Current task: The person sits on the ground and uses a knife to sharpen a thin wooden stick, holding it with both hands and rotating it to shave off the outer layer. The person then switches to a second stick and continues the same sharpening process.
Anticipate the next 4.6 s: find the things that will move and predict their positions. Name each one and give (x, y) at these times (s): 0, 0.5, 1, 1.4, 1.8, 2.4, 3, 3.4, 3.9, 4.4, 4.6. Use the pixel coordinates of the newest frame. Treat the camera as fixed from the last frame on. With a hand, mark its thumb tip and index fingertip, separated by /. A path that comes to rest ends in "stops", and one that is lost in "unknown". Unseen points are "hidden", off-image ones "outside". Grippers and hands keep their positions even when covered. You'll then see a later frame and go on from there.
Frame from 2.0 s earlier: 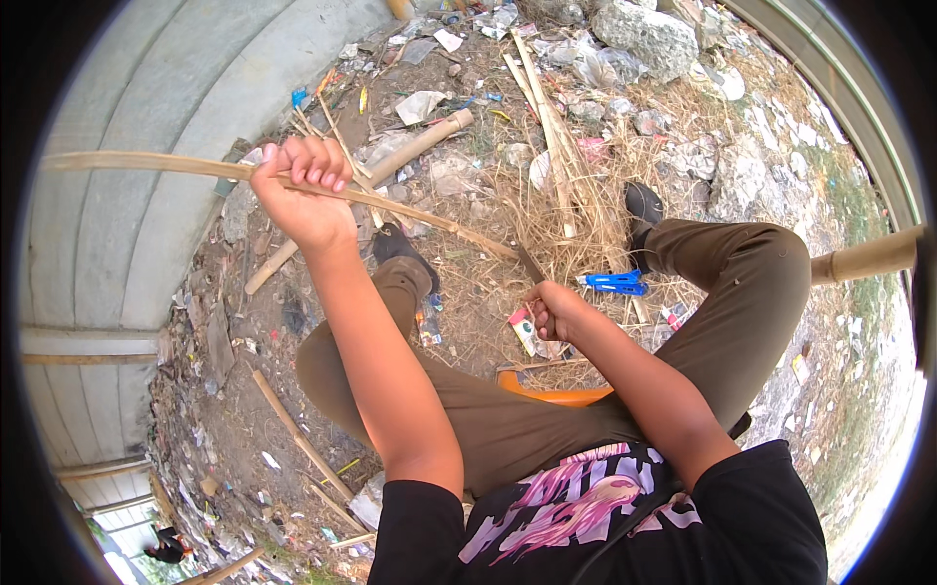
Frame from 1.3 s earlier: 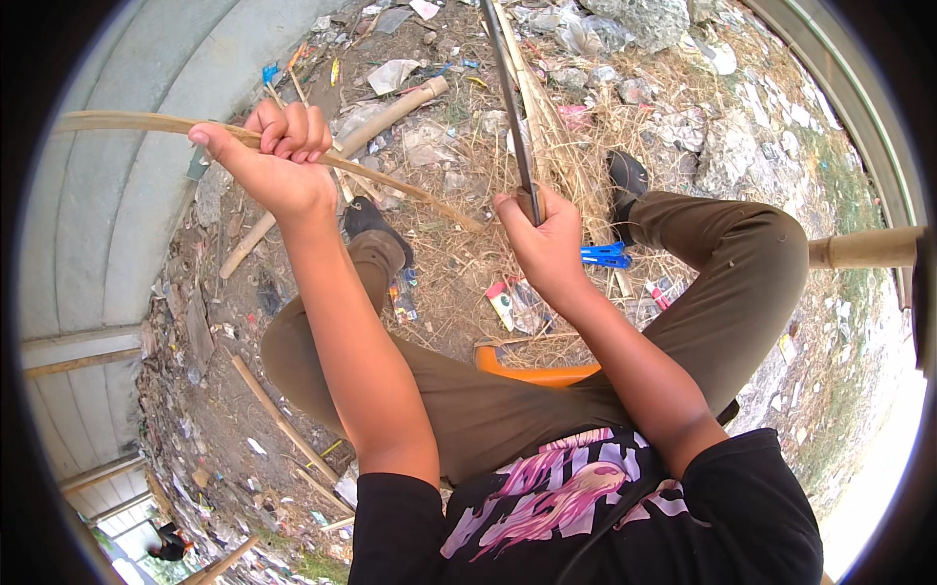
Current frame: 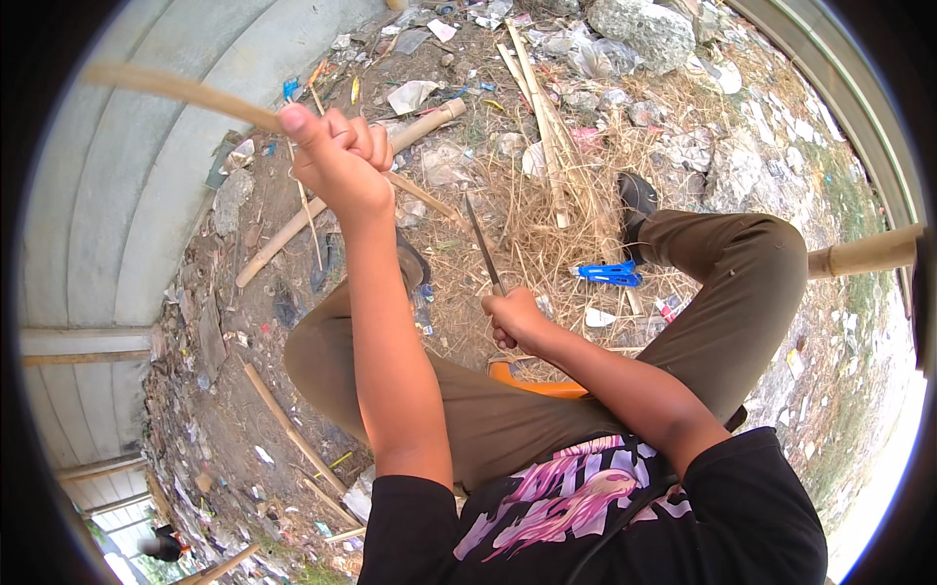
long thin bamboo strip: (392, 178) (398, 187) (402, 187) (398, 182) (399, 174) (372, 181) stops
machete with wooden handle: (485, 252) (488, 235) (501, 225) (499, 251) (502, 260) (498, 260) (493, 161) (474, 184) (505, 255) (516, 266) (481, 176)
left hand: (261, 125)/(326, 163) (255, 141)/(331, 171) (261, 141)/(337, 172) (262, 143)/(337, 166) (254, 138)/(334, 157) (238, 151)/(308, 166) (249, 135)/(315, 159) (243, 141)/(308, 164) (246, 133)/(308, 157) (254, 123)/(316, 150) (251, 127)/(316, 153)
right hand: (486, 295)/(496, 309) (499, 279)/(510, 293) (512, 271)/(522, 287) (507, 297)/(521, 308) (509, 296)/(521, 309) (502, 287)/(514, 297) (504, 271)/(516, 281) (502, 263)/(519, 280) (506, 280)/(520, 289) (531, 302)/(539, 312) (507, 262)/(517, 269)

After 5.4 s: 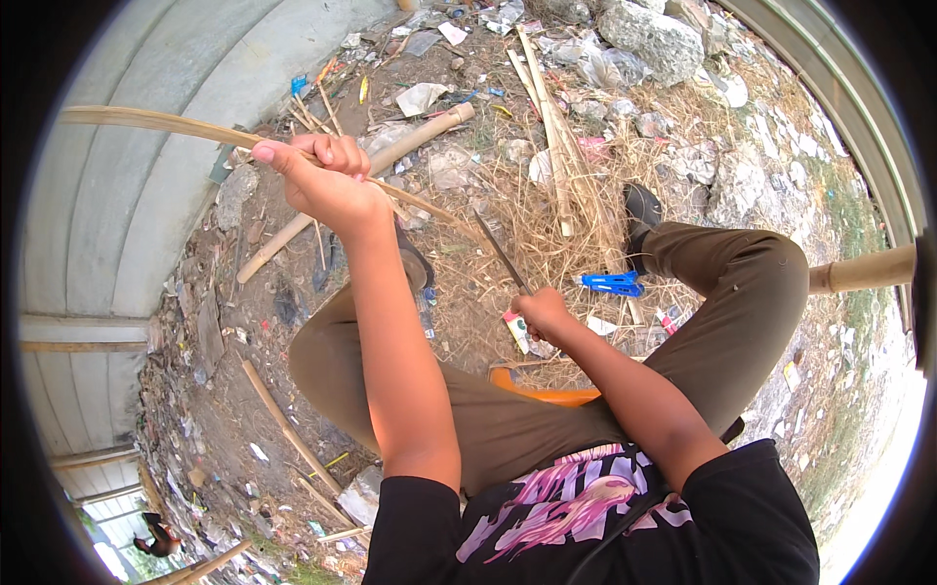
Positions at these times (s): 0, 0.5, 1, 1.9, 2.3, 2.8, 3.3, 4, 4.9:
long thin bamboo strip: (379, 184) (429, 169) (425, 175) (431, 177) (421, 176) (417, 169) (389, 173) (421, 164) (403, 165)
machete with wooden handle: (505, 260) (518, 258) (498, 243) (490, 239) (532, 223) (504, 247) (504, 234) (538, 189) (489, 184)
left hand: (249, 155)/(322, 162) (278, 116)/(360, 150) (277, 129)/(353, 151) (278, 136)/(355, 163) (272, 140)/(349, 160) (277, 128)/(341, 155) (261, 136)/(324, 161) (282, 115)/(351, 143) (282, 102)/(342, 138)
right hand: (517, 303)/(522, 314) (519, 290)/(527, 299) (502, 281)/(510, 291) (505, 273)/(514, 286) (507, 280)/(514, 290) (506, 288)/(515, 303) (511, 283)/(521, 296) (518, 282)/(529, 298) (522, 263)/(532, 279)

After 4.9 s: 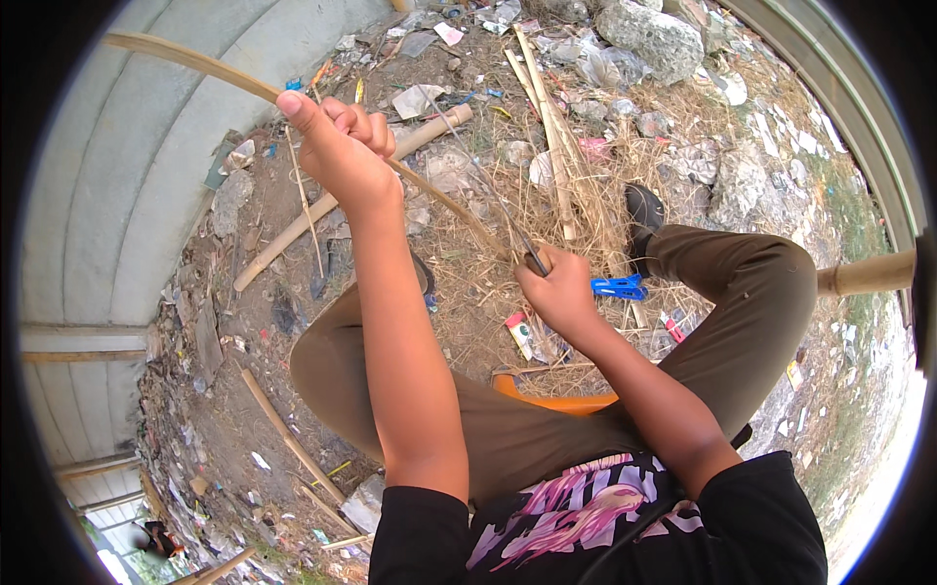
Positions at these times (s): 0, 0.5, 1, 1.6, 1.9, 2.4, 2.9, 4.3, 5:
long thin bamboo strip: (401, 170) (395, 165) (390, 163) (390, 166) (310, 192) (334, 210) (325, 207) (325, 237) (314, 180)
machete with wooden handle: (490, 187) (509, 204) (523, 266) (529, 287) (540, 293) (458, 137) (507, 252) (548, 305) (548, 305)
blue utility knife: (615, 288) (615, 288) (615, 288) (615, 288) (615, 288) (615, 288) (615, 288) (588, 294) (695, 112)
left hand: (270, 104)/(336, 141) (278, 96)/(336, 133) (272, 92)/(332, 125) (272, 99)/(337, 131) (129, 194)/(224, 189) (186, 219)/(259, 213) (187, 209)/(259, 206) (191, 414)/(198, 407) (187, 390)/(193, 358)
right hand: (525, 269)/(537, 285) (527, 278)/(539, 291) (537, 306)/(544, 316) (538, 327)/(543, 335) (538, 318)/(556, 318) (486, 229)/(506, 247) (527, 299)/(536, 306) (598, 303)/(601, 292) (660, 90)/(652, 99)

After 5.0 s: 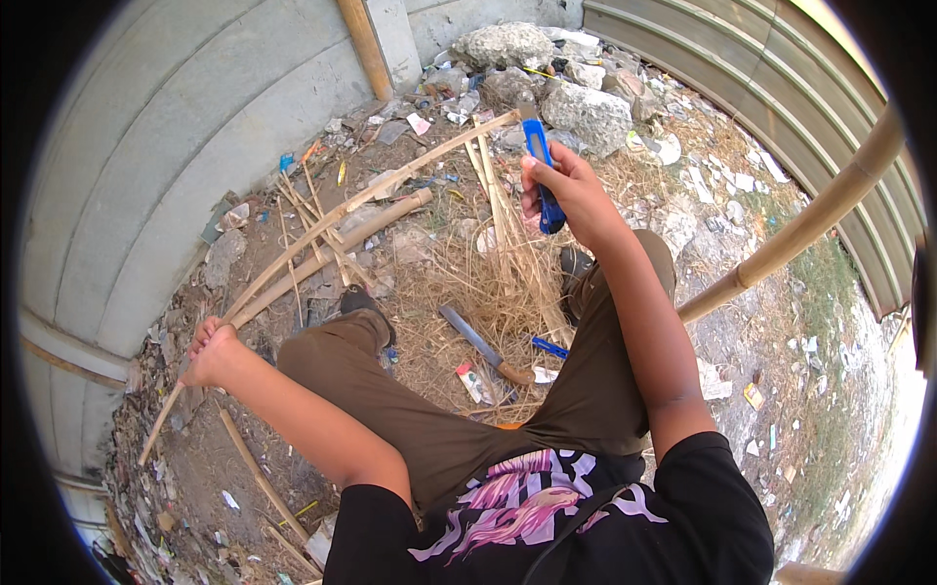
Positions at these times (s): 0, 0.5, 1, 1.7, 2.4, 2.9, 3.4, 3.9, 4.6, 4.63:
long thin bamboo strip: (305, 240) (374, 298) (387, 370) (402, 362) (442, 304) (417, 306) (414, 282) (426, 307) (442, 294) (445, 294)
blue utility knife: (542, 170) (504, 192) (456, 232) (514, 210) (504, 195) (499, 184) (460, 233) (449, 277) (469, 207) (474, 207)
left hand: (181, 389)/(194, 358) (236, 420)/(265, 391) (286, 469)/(312, 452) (334, 479)/(378, 478) outside (415, 319)/(395, 292) (416, 287)/(438, 297) (430, 297)/(448, 310) (445, 297)/(453, 311) (447, 302)/(454, 314)
right hand: (527, 161)/(526, 169) (471, 179)/(487, 189) (453, 172)/(421, 233) (489, 177)/(492, 196) (477, 175)/(467, 201) (468, 164)/(458, 191) (455, 239)/(478, 248) (454, 293)/(483, 278) (471, 234)/(501, 237) (477, 225)/(505, 229)

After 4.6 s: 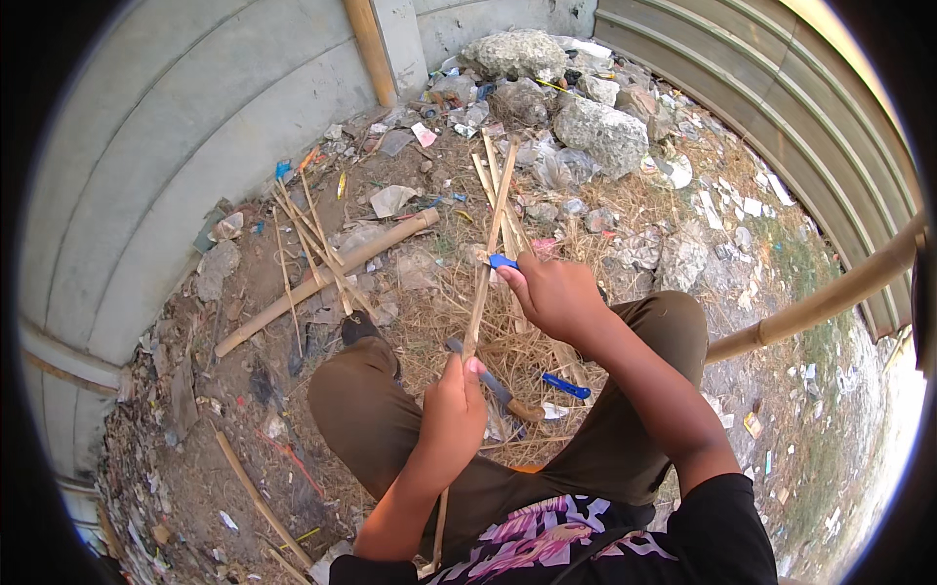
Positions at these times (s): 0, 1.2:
long thin bamboo strip: (468, 352) (443, 358)
blue utility knife: (508, 265) (491, 291)
left hand: (472, 364)/(478, 373) (452, 375)/(444, 380)
right hand: (504, 275)/(532, 279) (482, 303)/(515, 295)

